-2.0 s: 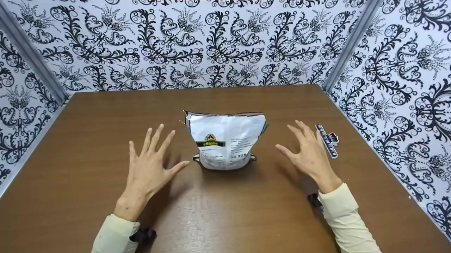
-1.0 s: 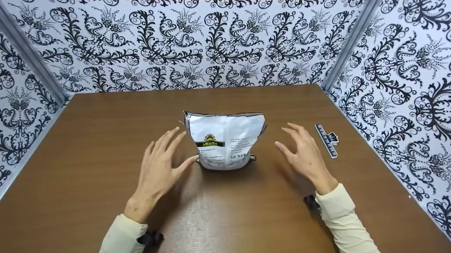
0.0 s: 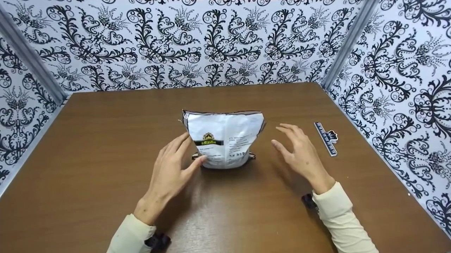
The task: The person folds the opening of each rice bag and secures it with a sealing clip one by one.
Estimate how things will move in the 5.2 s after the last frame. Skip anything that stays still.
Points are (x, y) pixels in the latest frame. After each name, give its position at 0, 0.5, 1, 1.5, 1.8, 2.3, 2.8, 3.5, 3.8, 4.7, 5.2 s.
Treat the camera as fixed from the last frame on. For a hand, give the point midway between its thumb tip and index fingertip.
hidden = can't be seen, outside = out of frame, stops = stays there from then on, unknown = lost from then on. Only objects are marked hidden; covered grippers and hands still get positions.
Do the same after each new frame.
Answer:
left hand: (200, 147) (206, 149) (206, 148) (205, 147) (206, 146) (206, 145) (204, 138) (200, 128) (200, 122) (212, 118) (222, 118)
right hand: (275, 136) (274, 137) (268, 139) (258, 145) (257, 144) (259, 140) (258, 136) stops

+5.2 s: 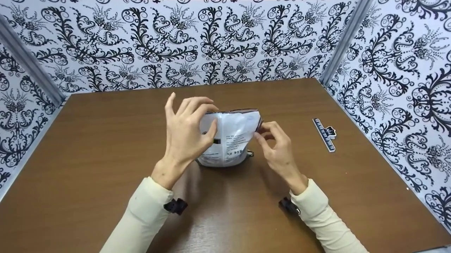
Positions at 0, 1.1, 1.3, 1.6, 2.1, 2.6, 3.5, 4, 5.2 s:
white rice bag: (222, 138) (222, 138) (222, 138) (228, 141) stops
left hand: (218, 117) (237, 116) (239, 115) (239, 115) (240, 114) (239, 115) (238, 115) (238, 116) (242, 116)

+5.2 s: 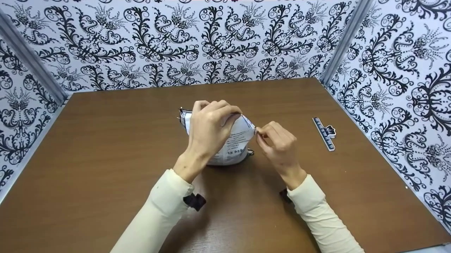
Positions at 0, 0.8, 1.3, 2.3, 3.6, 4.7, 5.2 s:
right hand: (260, 134) (258, 121) (252, 119) (243, 120) stops

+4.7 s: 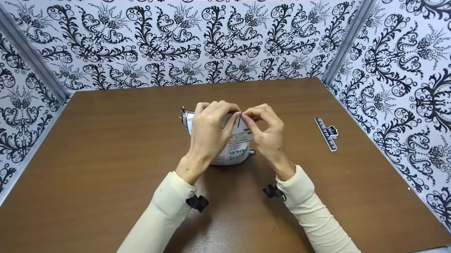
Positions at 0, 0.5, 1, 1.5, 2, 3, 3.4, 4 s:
right hand: (244, 117) (245, 118) (246, 120) (247, 120) (247, 121) (249, 123) (251, 124) (252, 125)

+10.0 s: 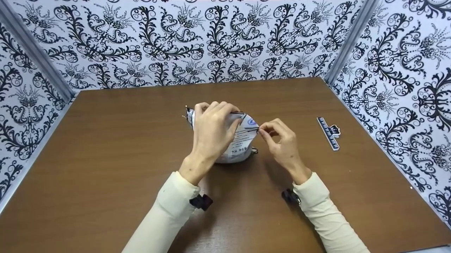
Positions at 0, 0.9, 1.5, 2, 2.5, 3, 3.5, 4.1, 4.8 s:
right hand: (261, 132) (262, 131) (281, 122) (297, 122) (308, 122) (322, 127) (332, 130) (336, 132) (332, 133)

